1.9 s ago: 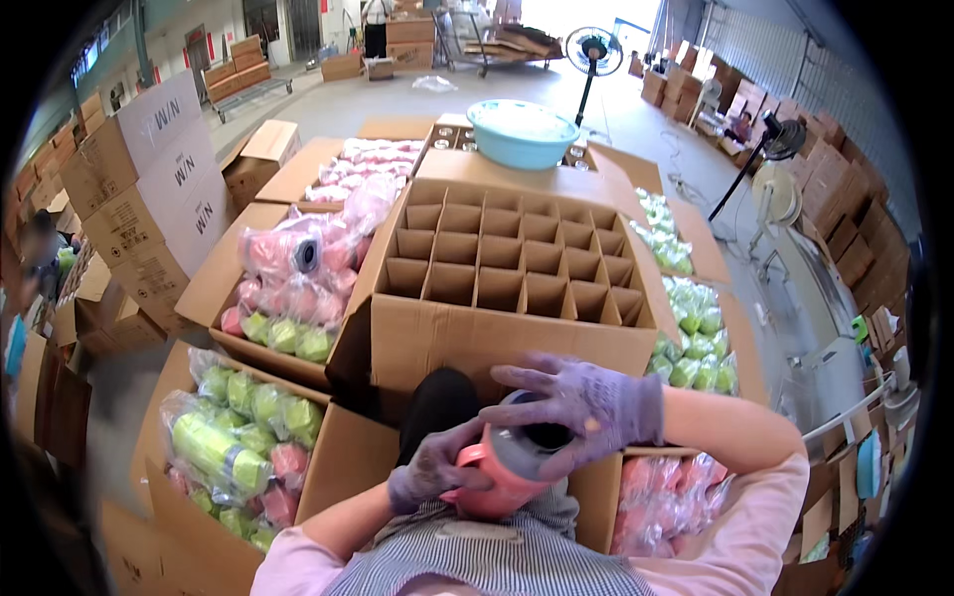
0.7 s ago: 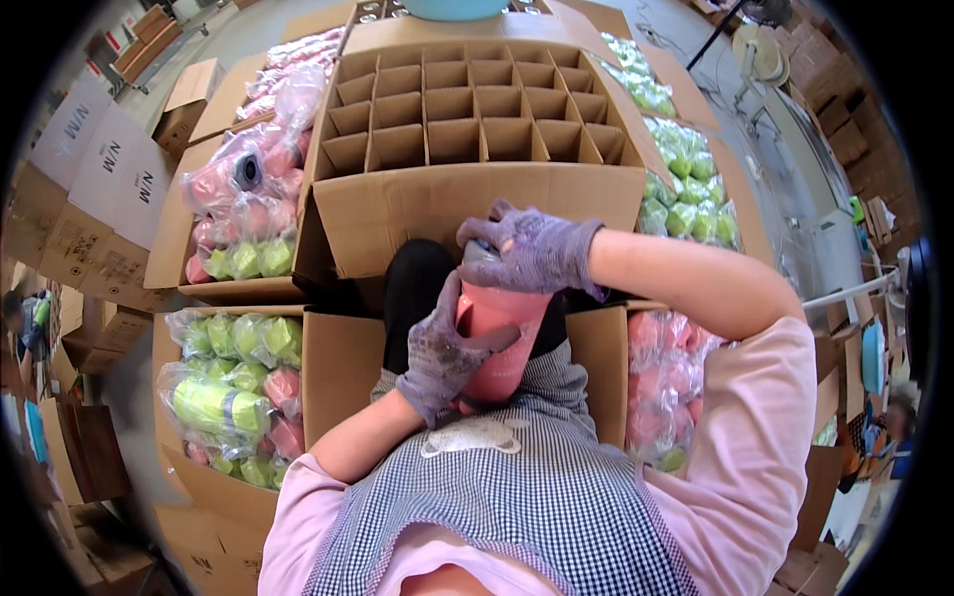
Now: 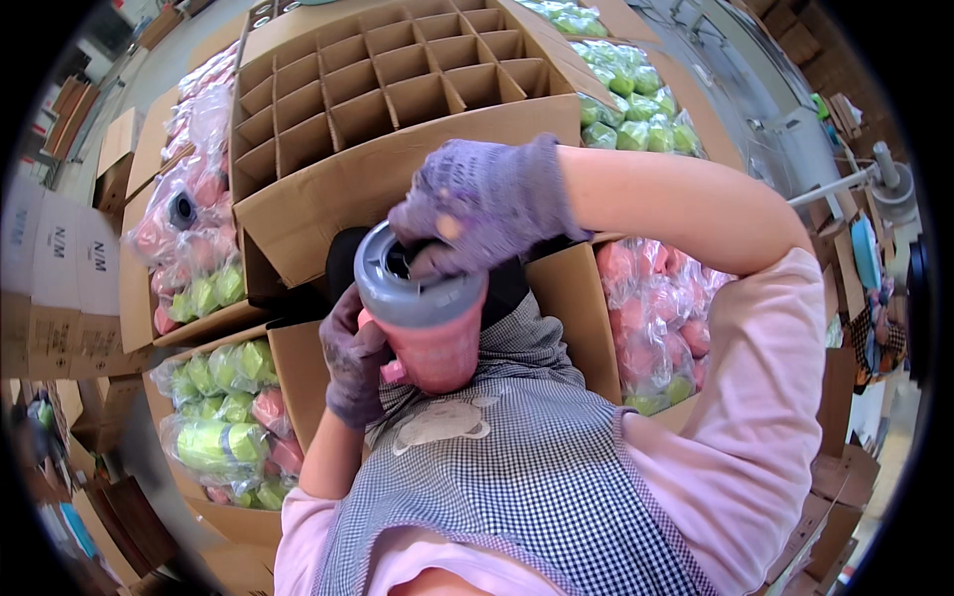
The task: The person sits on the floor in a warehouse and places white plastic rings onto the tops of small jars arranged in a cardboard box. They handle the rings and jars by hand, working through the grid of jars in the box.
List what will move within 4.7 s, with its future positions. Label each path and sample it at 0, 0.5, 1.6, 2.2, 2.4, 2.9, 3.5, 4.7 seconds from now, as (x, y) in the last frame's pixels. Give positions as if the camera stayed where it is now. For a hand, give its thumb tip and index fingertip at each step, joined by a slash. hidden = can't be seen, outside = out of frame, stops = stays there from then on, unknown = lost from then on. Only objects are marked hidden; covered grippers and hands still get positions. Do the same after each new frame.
pink thermos with grey base: (428, 310) (407, 267) (408, 277) (408, 277) (408, 277) (408, 277) (416, 304) (436, 282)
clear plastic bag: hidden hidden (422, 100) (415, 160) (378, 124) (379, 128) (383, 226) (430, 267)
left hand: (379, 308)/(379, 276) (342, 276)/(343, 267) (364, 63)/(387, 66) (351, 188)/(355, 193) (320, 148)/(342, 157) (363, 168)/(358, 159) (360, 295)/(343, 274) (380, 365)/(361, 322)
right hand: (431, 273)/(428, 235) (514, 266)/(509, 252) (431, 126)/(432, 95) (455, 174)/(449, 162) (412, 112)/(392, 106) (409, 140)/(407, 112) (455, 257)/(468, 218) (504, 362)/(487, 330)

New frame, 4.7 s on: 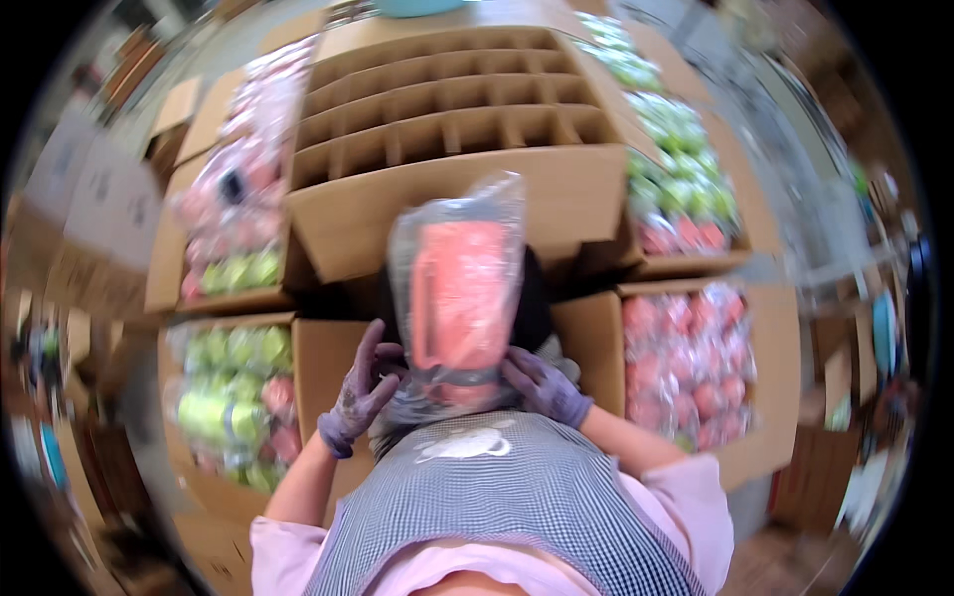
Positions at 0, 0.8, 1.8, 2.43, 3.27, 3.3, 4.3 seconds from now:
pink thermos with grey base: (462, 305) (749, 244) (728, 229) stops
clear plastic bag: (459, 291) (747, 240) (728, 229) stops
empty cardboard box with dividers: (450, 127) (450, 127) (450, 127) (434, 132) (422, 137) stops
light blue plastic basin: (417, 6) (417, 6) (417, 6) (417, 6) outside outside outside
left hand: (395, 375)/(384, 331) (735, 246)/(741, 252) (443, 213)/(434, 206) (327, 353)/(314, 341) (404, 213)/(382, 178) (406, 217)/(385, 185) (402, 208)/(386, 179)
right hand: (515, 394)/(504, 359) (758, 243)/(779, 230) (686, 182)/(695, 170) (436, 188)/(444, 147) outside/(422, 5) outside outside

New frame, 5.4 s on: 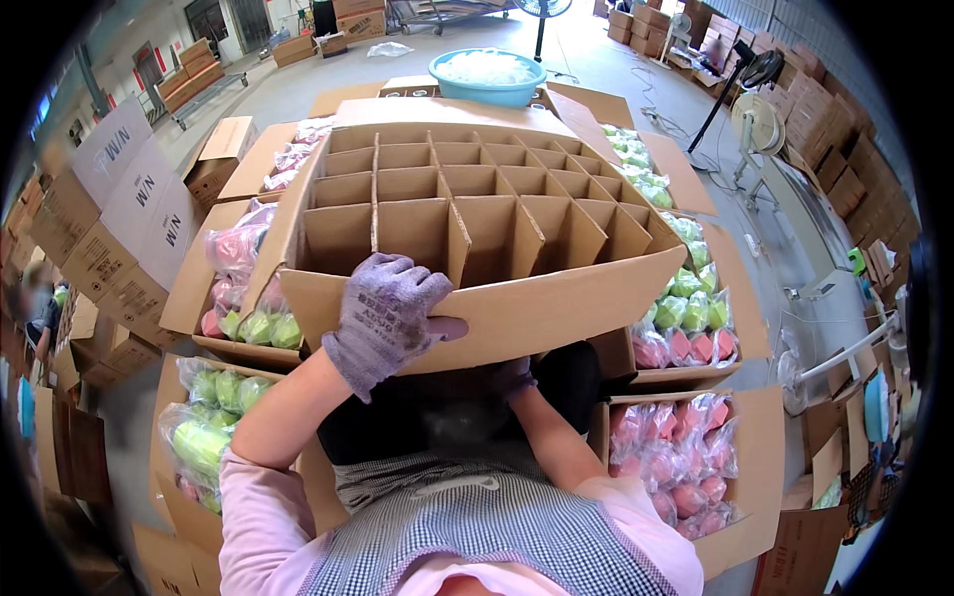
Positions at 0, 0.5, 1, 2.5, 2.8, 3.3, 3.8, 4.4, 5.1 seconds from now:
empty cardboard box with dividers: (474, 238) (438, 280) (194, 280) (254, 268) (287, 238) (332, 269) (307, 277) (260, 309) (194, 352)
left hand: (458, 330)/(431, 297) (327, 283)/(284, 241) unknown
right hand: (479, 338)/(485, 319) (476, 292)/(455, 278) (363, 206)/(308, 217) (232, 451)/(208, 418) (350, 271)/(373, 249) (505, 271)/(479, 258) (418, 245)/(422, 237) (463, 220)/(455, 216) (404, 320)/(350, 328)

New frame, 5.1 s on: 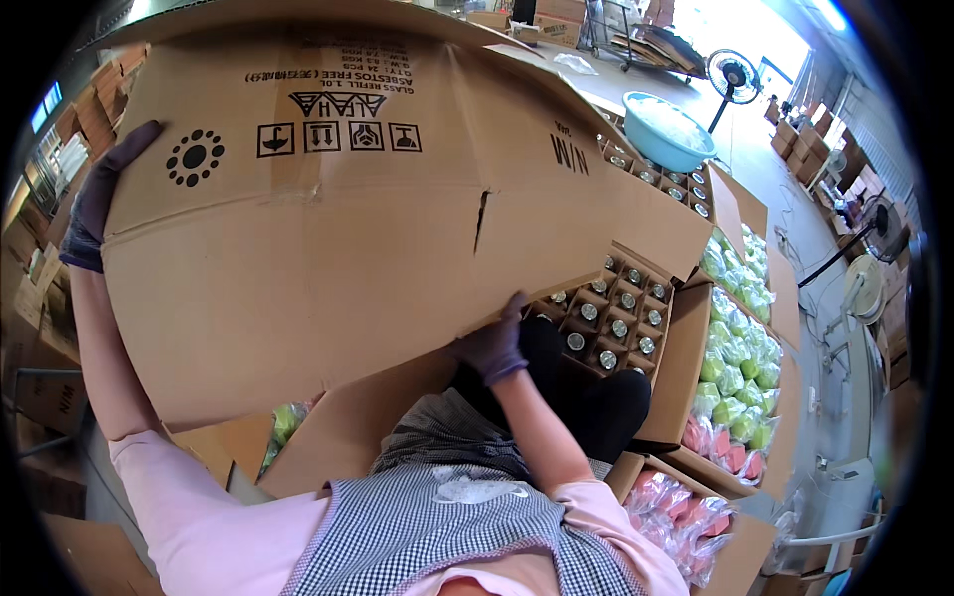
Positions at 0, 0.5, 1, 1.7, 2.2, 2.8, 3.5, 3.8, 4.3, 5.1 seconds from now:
empty cardboard box with dividers: (358, 201) (214, 298) (65, 427) (153, 452) (191, 440) (190, 417) (195, 423) (195, 423) (195, 423) hidden
right hand: (532, 289)/(479, 273) (456, 237)/(427, 225) (150, 277)/(137, 250) (479, 257)/(480, 252) (454, 284)/(453, 272) (354, 368)/(384, 366) (338, 371)/(385, 370) (344, 370)/(362, 363) (636, 432)/(639, 419) (566, 393)/(568, 376)

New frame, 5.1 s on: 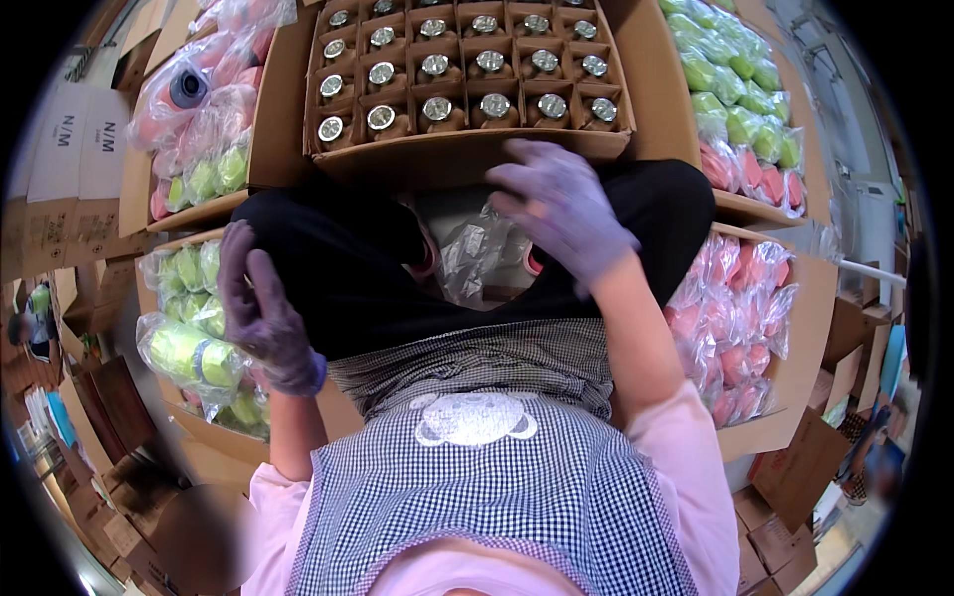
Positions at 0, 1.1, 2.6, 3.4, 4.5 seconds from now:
left hand: (261, 254)/(246, 232) (470, 47)/(453, 4) (427, 51)/(408, 47) (423, 55)/(404, 51) outside
right hand: (517, 203)/(506, 177) outside unknown

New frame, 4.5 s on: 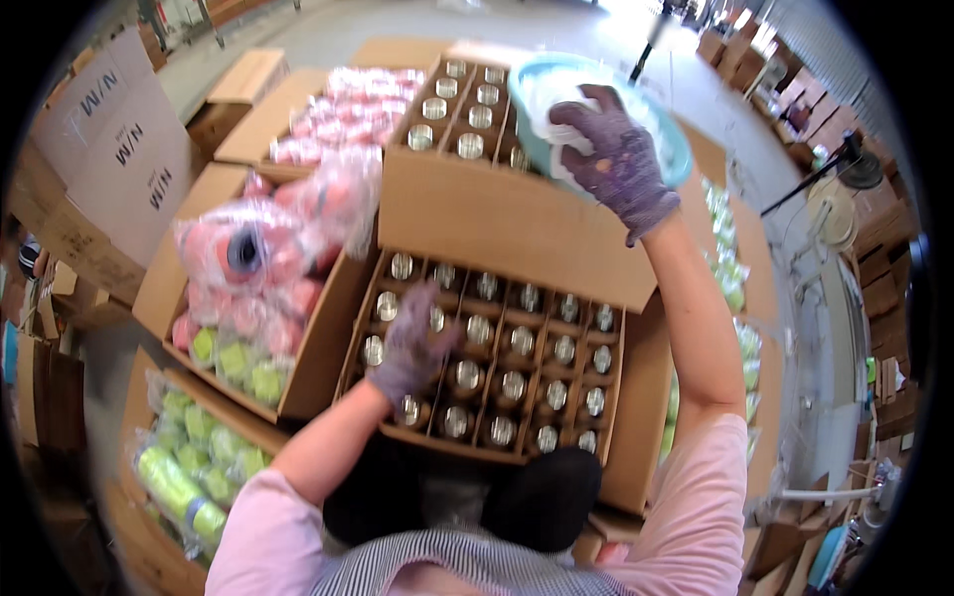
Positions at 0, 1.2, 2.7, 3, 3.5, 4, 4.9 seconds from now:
handful of white plastic rings: (566, 142) (514, 346) stops
white plastic ring: hidden hidden hidden (507, 335) (410, 301) (387, 305) (393, 304)
left hand: (456, 333)/(439, 290) (403, 255)/(396, 255) (396, 273)/(403, 265) (462, 313)/(485, 300) (407, 291)/(408, 291) (385, 311)/(384, 297) (400, 318)/(396, 307)
right hand: (569, 151)/(556, 118) (505, 372)/(491, 342) (501, 369)/(487, 345) (508, 369)/(492, 354) stops

